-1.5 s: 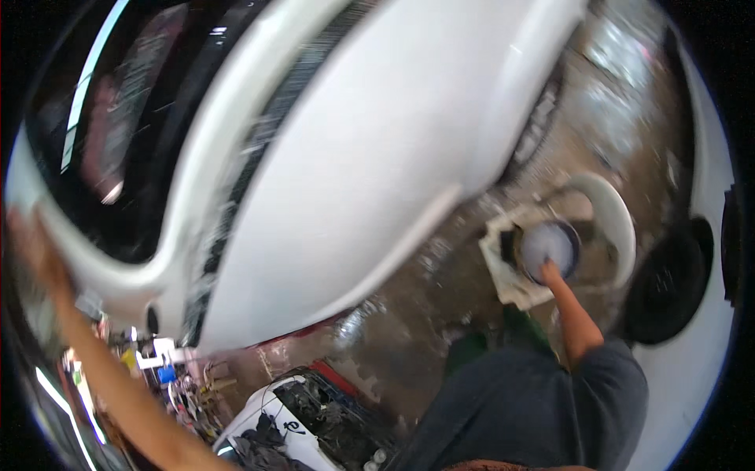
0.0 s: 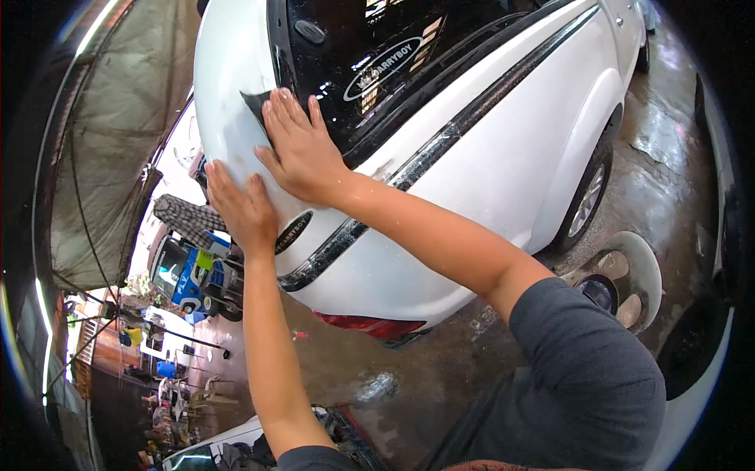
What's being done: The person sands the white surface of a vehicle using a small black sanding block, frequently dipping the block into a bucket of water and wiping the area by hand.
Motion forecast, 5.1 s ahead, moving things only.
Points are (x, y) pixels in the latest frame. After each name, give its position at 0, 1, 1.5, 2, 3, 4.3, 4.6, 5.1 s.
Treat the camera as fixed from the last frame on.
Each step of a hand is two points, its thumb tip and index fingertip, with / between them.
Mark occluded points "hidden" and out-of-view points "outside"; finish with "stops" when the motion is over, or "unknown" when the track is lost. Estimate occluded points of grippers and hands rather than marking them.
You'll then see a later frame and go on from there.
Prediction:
black sandpaper sanding block: (257, 106) (261, 68) (257, 100) (254, 44) (251, 86) (246, 70) (243, 77) (247, 67)
right hand: (257, 145)/(271, 98) (243, 110)/(270, 64) (246, 148)/(267, 98) (233, 80)/(264, 41) (243, 128)/(262, 81) (241, 119)/(258, 66) stops

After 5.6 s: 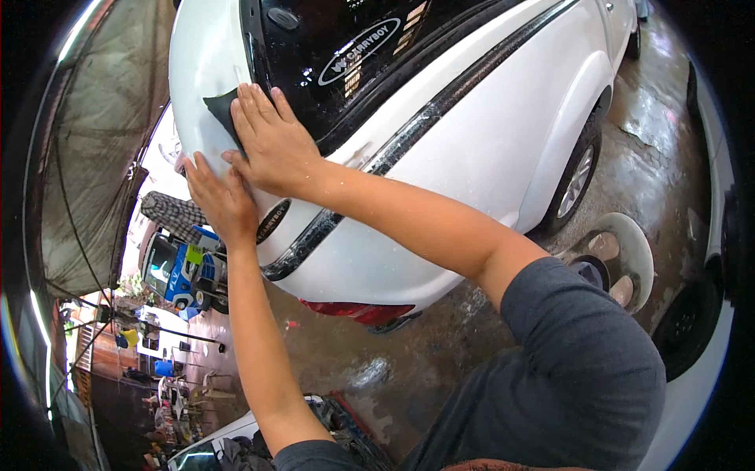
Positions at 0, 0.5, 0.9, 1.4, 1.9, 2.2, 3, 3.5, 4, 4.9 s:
black sandpaper sanding block: (222, 111) (219, 93) (226, 118) (224, 77) (229, 33) (230, 117) (401, 221) (588, 279) (592, 280) (579, 285)
right hand: (220, 143)/(235, 88) (218, 127)/(234, 76) (226, 153)/(241, 99) (220, 120)/(240, 70) (215, 86)/(237, 44) (227, 153)/(242, 101) (425, 259)/(411, 220) (585, 294)/(585, 285) (598, 283)/(600, 279) (578, 296)/(580, 287)

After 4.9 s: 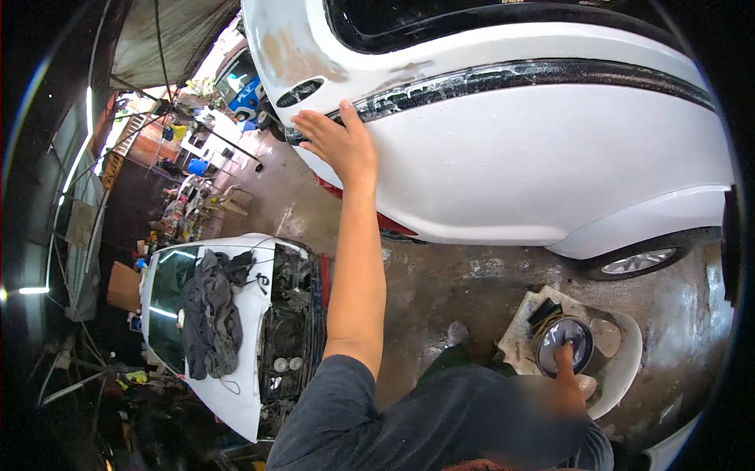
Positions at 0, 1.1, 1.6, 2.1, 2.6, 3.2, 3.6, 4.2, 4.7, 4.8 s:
black sandpaper sanding block: (566, 339) (603, 325) (490, 92) (378, 60) (393, 63) (378, 62) (396, 73) (442, 98) (367, 72) (349, 71)
left hand: (346, 100)/(301, 112) (422, 87)/(356, 71) (348, 64)/(316, 40) outside outside outside outside (396, 100)/(359, 57) (371, 147)/(347, 114) (341, 135)/(315, 109)
right hand: (557, 348)/(566, 342) (602, 331)/(611, 326) (487, 105)/(498, 98) (382, 70)/(395, 47) (385, 70)/(400, 50) (376, 72)/(386, 47) (394, 84)/(403, 60) (435, 90)/(453, 88) (360, 87)/(378, 67) (344, 83)/(361, 64)

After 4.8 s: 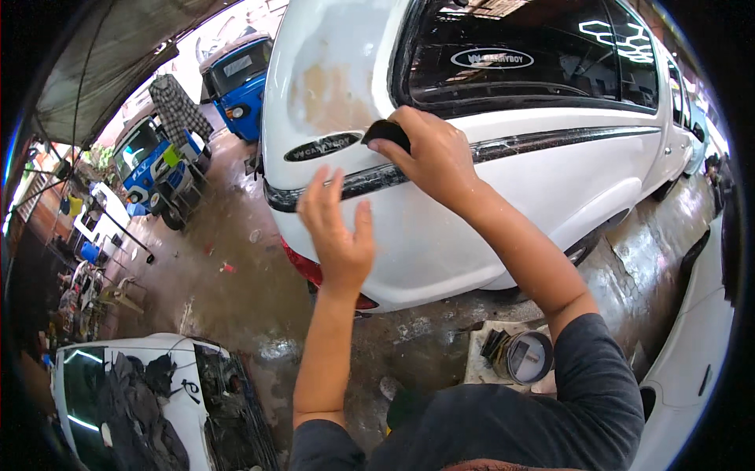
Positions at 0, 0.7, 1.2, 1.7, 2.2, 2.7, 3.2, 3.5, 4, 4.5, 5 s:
black sandpaper sanding block: (385, 134) (387, 124) (385, 129) (357, 126) (367, 125) (362, 130) (339, 132) (323, 137) (313, 139) (382, 163) (314, 232)
left hand: (362, 202)/(338, 170) (305, 182)/(261, 157) (306, 184)/(260, 159) (300, 186)/(256, 160) (341, 187)/(339, 157) (358, 174)/(362, 148) (359, 173)/(359, 152) (345, 176)/(342, 153) (342, 174)/(339, 151) (393, 251)/(368, 213) (291, 219)/(296, 193)
right hand: (377, 145)/(397, 129) (373, 131)/(394, 116) (372, 134)/(392, 121) (360, 130)/(375, 116) (364, 130)/(379, 113) (362, 135)/(375, 119) (349, 135)/(354, 122) (339, 137)/(342, 123) (328, 136)/(323, 126) (389, 160)/(394, 152) (355, 239)/(358, 227)

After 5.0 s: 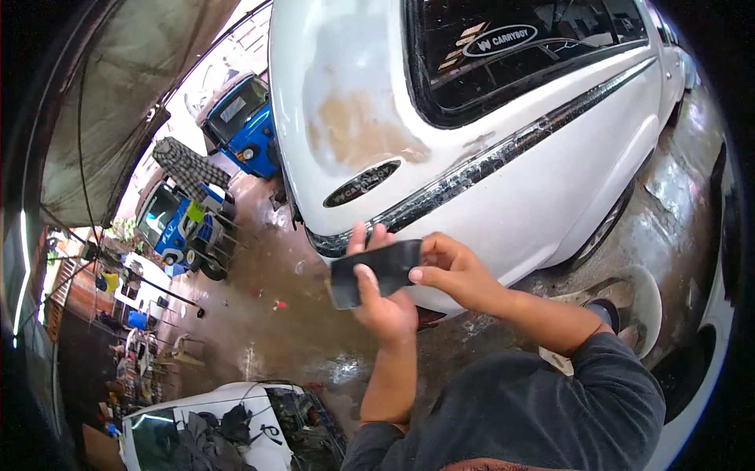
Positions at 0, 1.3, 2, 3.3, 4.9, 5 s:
black sandpaper sanding block: (375, 272) (325, 181) (319, 189) (370, 158) (380, 157) (396, 161)
left hand: (349, 267)/(344, 235) (344, 176)/(321, 169) (341, 180)/(322, 179) (377, 153)/(365, 144) (388, 152)/(374, 139) (390, 149)/(389, 140)
right hand: (418, 268)/(417, 255) (487, 94)/(510, 71) stops

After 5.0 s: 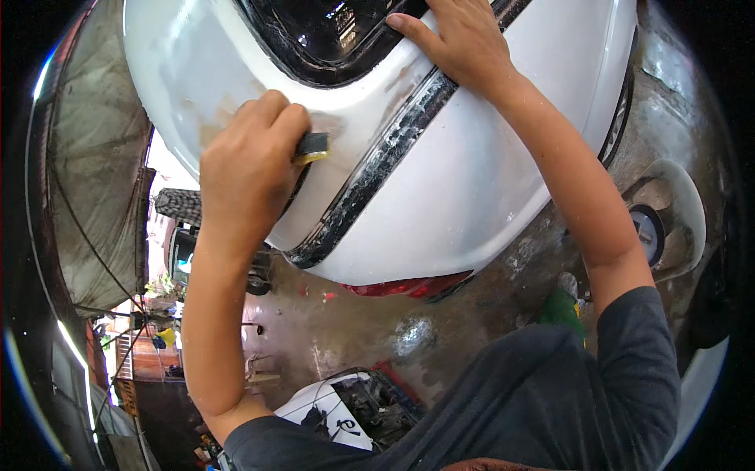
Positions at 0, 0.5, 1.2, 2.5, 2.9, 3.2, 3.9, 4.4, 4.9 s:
black sandpaper sanding block: (311, 147) (303, 147) (277, 169) (396, 327) (406, 327) (416, 329) (443, 319) (434, 333) (435, 331)
left hand: (301, 137)/(289, 130) (285, 138)/(282, 130) (290, 153)/(263, 160) (401, 314)/(398, 314) (412, 314)/(408, 316) (423, 319)/(418, 319) (448, 310)/(441, 311) (443, 323)/(436, 324) (442, 323)/(436, 324)
right hand: (395, 17)/outside (397, 16)/outside (397, 17)/outside (282, 138)/(246, 83) (335, 170)/(286, 137) (367, 178)/(333, 139) (336, 258)/(289, 229) (188, 19)/(154, 15) (190, 36)/outside

